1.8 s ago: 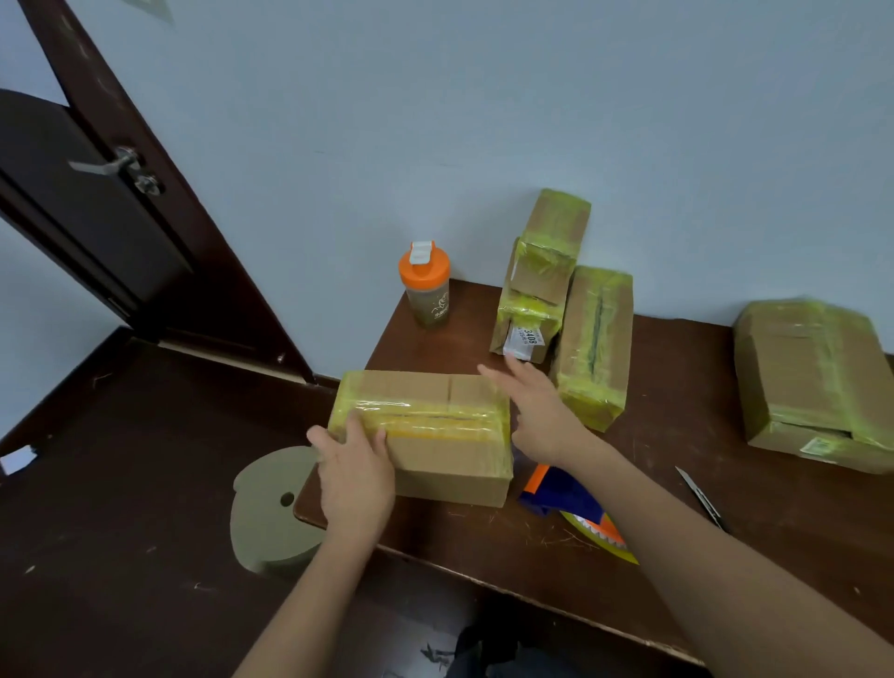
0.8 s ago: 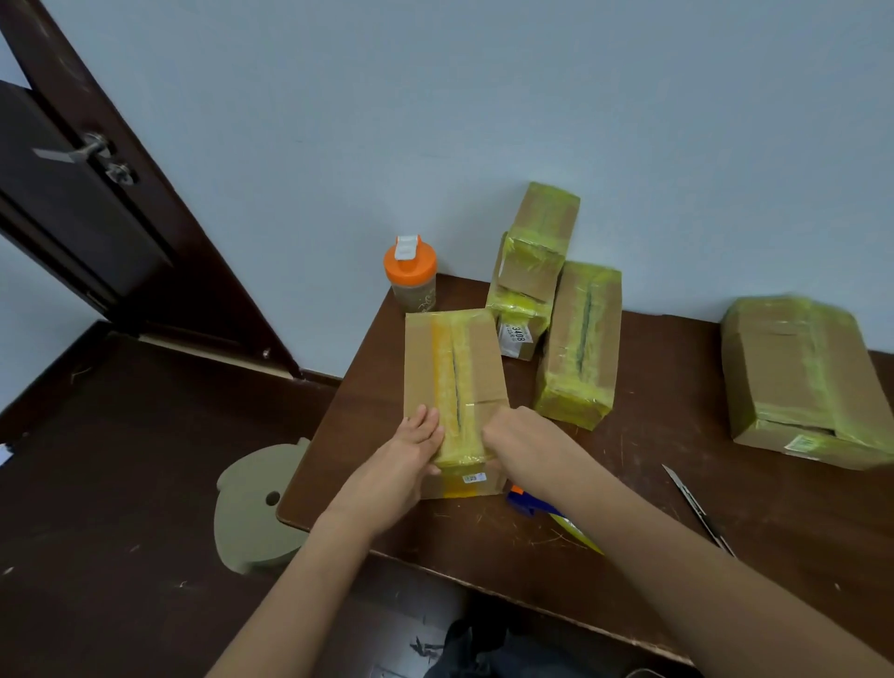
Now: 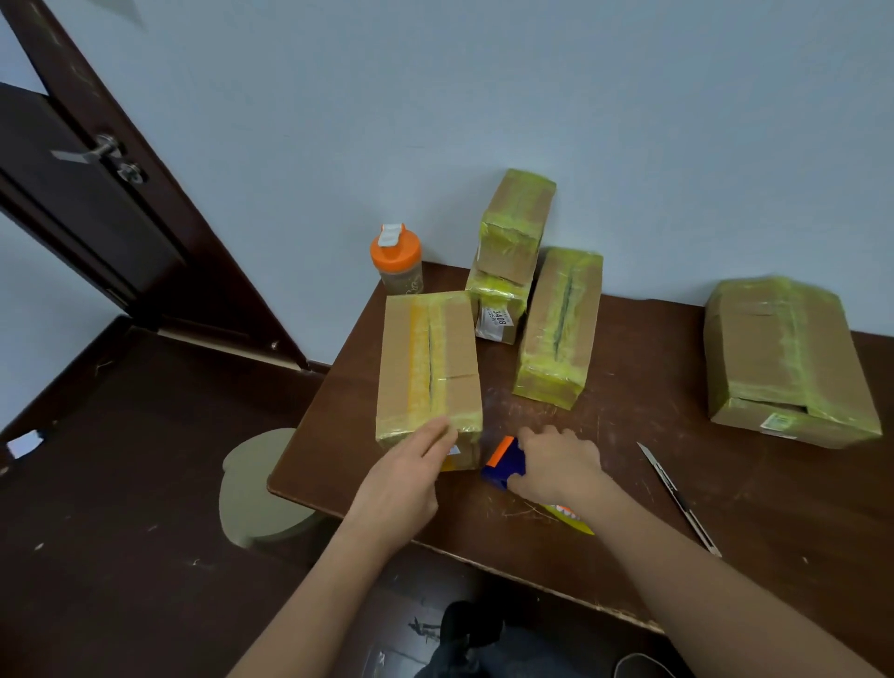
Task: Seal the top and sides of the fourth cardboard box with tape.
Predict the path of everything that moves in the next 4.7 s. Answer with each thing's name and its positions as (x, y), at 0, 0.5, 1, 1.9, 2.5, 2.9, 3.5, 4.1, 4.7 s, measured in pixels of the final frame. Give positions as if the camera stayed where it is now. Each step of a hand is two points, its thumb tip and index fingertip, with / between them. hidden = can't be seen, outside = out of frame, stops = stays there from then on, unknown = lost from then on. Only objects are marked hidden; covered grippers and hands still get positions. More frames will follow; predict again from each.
cardboard box with orange-yellow tape stripe: (429, 377) (429, 377) (429, 377) (429, 377) (429, 377) (429, 377) (429, 377) (429, 377) (411, 369)
blue and orange tape dispenser with yellow tape: (534, 481) (544, 476) (573, 492) (524, 442) (538, 427) (507, 425) (502, 424) (506, 426) (465, 426)
left hand: (422, 474)/(455, 422) (421, 487)/(443, 482) (477, 459)/(506, 482) (430, 397)/(438, 404) (352, 409)/(362, 403) (345, 429)/(354, 422) (362, 420)/(364, 424) (375, 425)/(360, 426) (357, 393)/(348, 378)
right hand: (506, 480)/(522, 439) (537, 482)/(521, 435) (578, 490)/(532, 436) (528, 466)/(497, 389) (545, 444)/(506, 374) (527, 439)/(471, 373) (528, 438)/(470, 376) (526, 441)/(478, 380) (481, 439)/(442, 382)

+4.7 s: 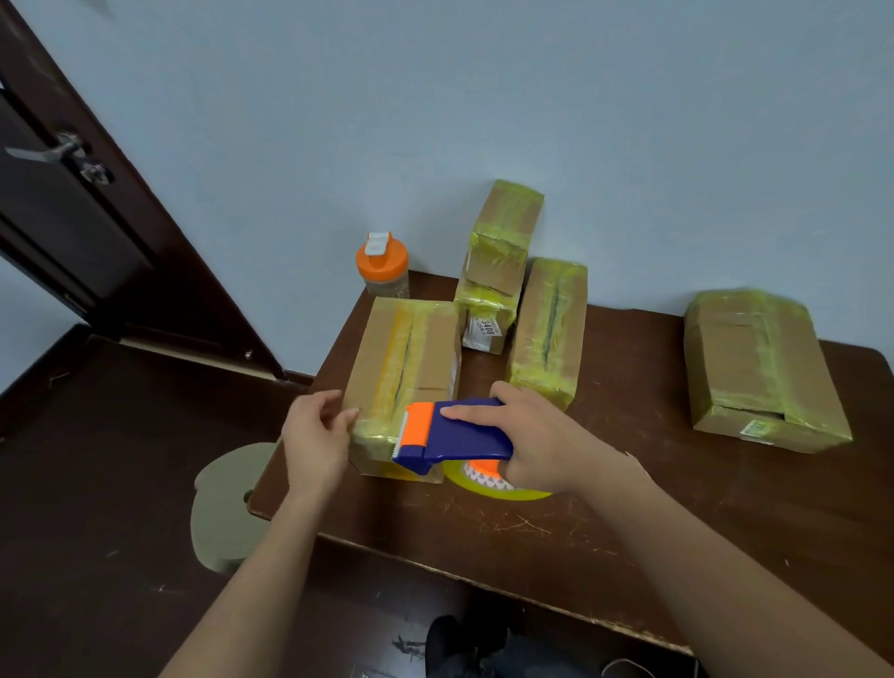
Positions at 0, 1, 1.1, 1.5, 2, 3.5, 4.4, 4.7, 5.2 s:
blue and orange tape dispenser with yellow tape: (467, 442) (476, 444) (476, 444) (485, 450) (526, 451) (529, 468) (522, 476) (513, 472) (516, 510)
left hand: (347, 407)/(337, 391) (373, 483)/(397, 414) (372, 481)/(396, 412) (377, 479)/(400, 409) (384, 485)/(403, 415) (390, 481)/(429, 421) (416, 459)/(428, 421) (426, 459)/(439, 430) (407, 462)/(433, 413)
right hand: (478, 454)/(438, 396) (486, 467)/(449, 401) (486, 476)/(452, 404) (496, 500)/(463, 411) (531, 489)/(501, 410) (536, 513)/(503, 430) (510, 470)/(469, 433) (497, 458)/(462, 444) (514, 501)/(479, 475)

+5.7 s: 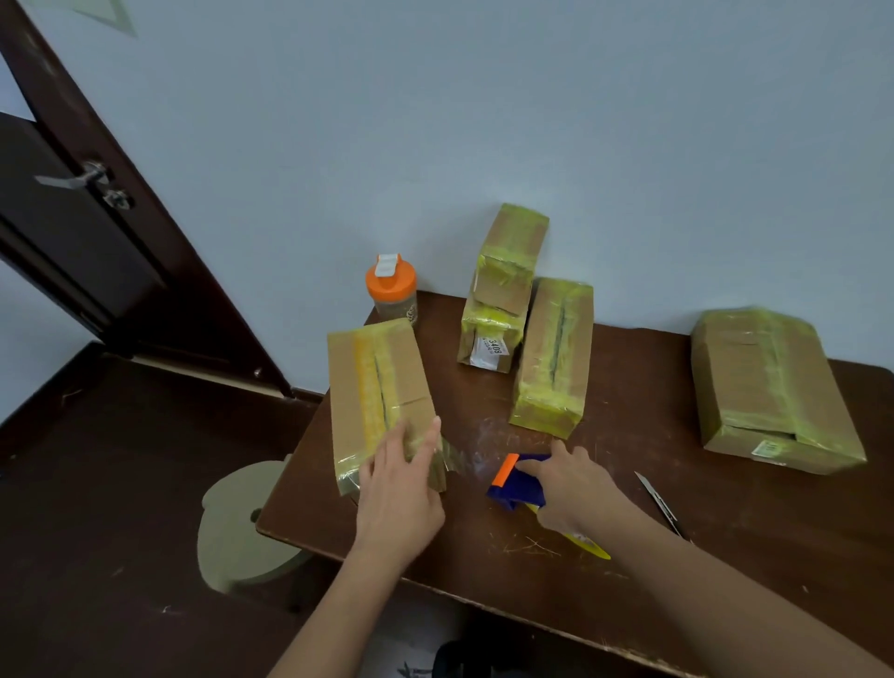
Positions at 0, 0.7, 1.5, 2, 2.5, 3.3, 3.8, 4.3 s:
left hand: (427, 476)/(433, 406) (334, 443)/(319, 436) (338, 443)/(333, 443) (353, 462)/(350, 431) (383, 476)/(377, 444) (371, 476)/(374, 445) (359, 482)/(375, 446) (349, 483)/(377, 439)
right hand: (541, 505)/(519, 459) (502, 457)/(511, 455) (448, 440)/(444, 435) (422, 430)/(413, 404) (395, 466)/(391, 446) (410, 466)/(408, 438) (426, 461)/(409, 438) (437, 451)/(409, 430)

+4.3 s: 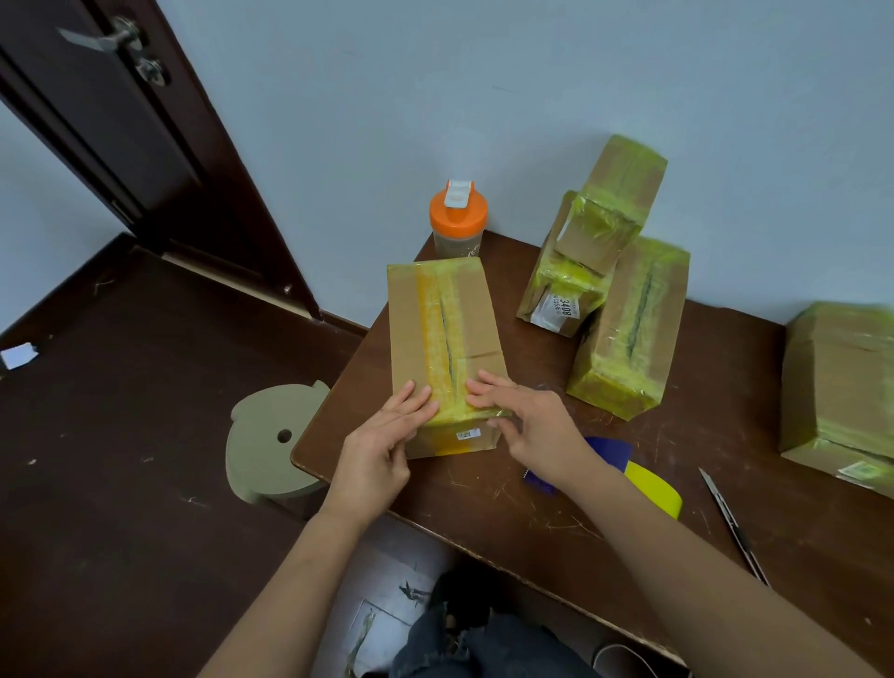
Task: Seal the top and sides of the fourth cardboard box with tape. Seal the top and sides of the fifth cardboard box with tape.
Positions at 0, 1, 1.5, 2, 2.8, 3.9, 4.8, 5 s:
cardboard box with orange-yellow tape stripe: (447, 354) (445, 355) (444, 354) (444, 357) (444, 352) (825, 274) (740, 319) (735, 321)
left hand: (398, 437)/(435, 398) (408, 438)/(433, 403) (402, 437)/(430, 401) (418, 433)/(432, 399) (388, 379)/(403, 382) (886, 293)/(815, 231) (807, 353)/(776, 308) outside
right hand: (497, 419)/(470, 392) (494, 428)/(468, 396) (485, 425)/(471, 396) (495, 417)/(475, 391) (501, 374)/(498, 345) outside (846, 383)/(838, 341) outside

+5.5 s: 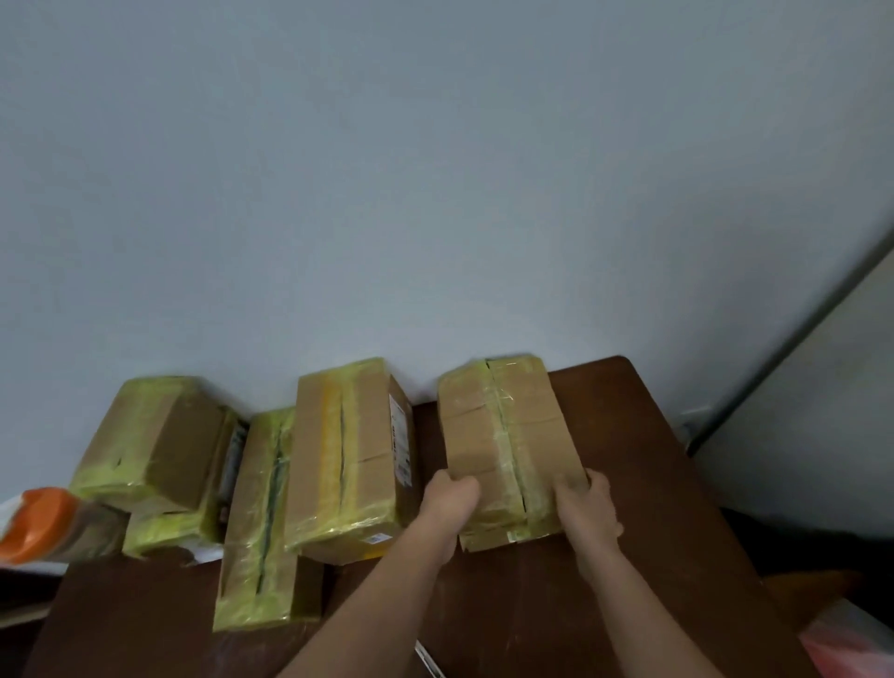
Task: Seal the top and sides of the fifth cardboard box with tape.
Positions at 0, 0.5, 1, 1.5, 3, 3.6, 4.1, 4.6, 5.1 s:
wide flat cardboard box: (510, 449) (555, 378) (371, 368) (30, 568) outside outside outside outside outside
left hand: (474, 493)/(453, 472) (495, 446)/(481, 419) (234, 542)/(224, 469) outside outside outside outside outside outside
right hand: (560, 476)/(582, 470) (645, 436)/(658, 431) (460, 469)/(464, 457) outside/(82, 598) outside outside outside outside outside

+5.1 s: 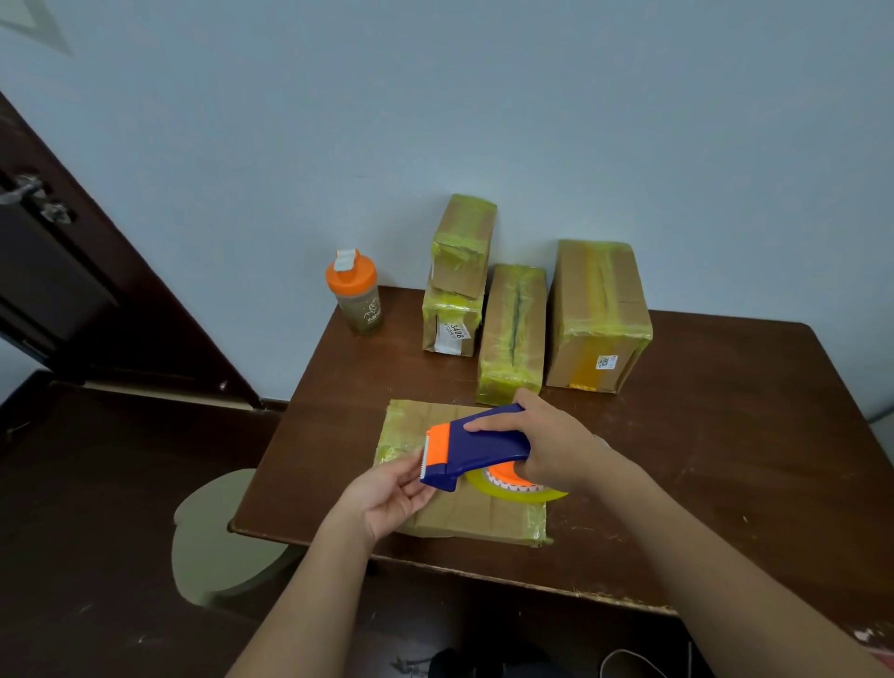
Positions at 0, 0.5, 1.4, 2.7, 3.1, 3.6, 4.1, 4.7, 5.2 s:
blue and orange tape dispenser with yellow tape: (489, 453) (465, 456) (433, 435) (422, 436) (419, 437) (413, 441) (427, 441) (467, 453) (479, 461)
wide flat cardboard box: (461, 478) (461, 478) (461, 478) (461, 478) (461, 478) (467, 478) (466, 483) (455, 490) (423, 482)
left hand: (426, 456)/(433, 455) (391, 453)/(394, 448) (355, 436)/(356, 439) (377, 453)/(354, 439) (367, 450)/(378, 443) (410, 487)/(398, 440) (376, 472)/(373, 448) (373, 465)/(378, 445) (344, 460)/(345, 442)
right hand: (503, 459)/(464, 412) (493, 471)/(447, 420) (463, 449)/(426, 407) (454, 457)/(422, 414) (452, 456)/(418, 416) (454, 470)/(422, 419) (455, 449)/(409, 413) (488, 477)/(444, 425) (491, 486)/(453, 432)

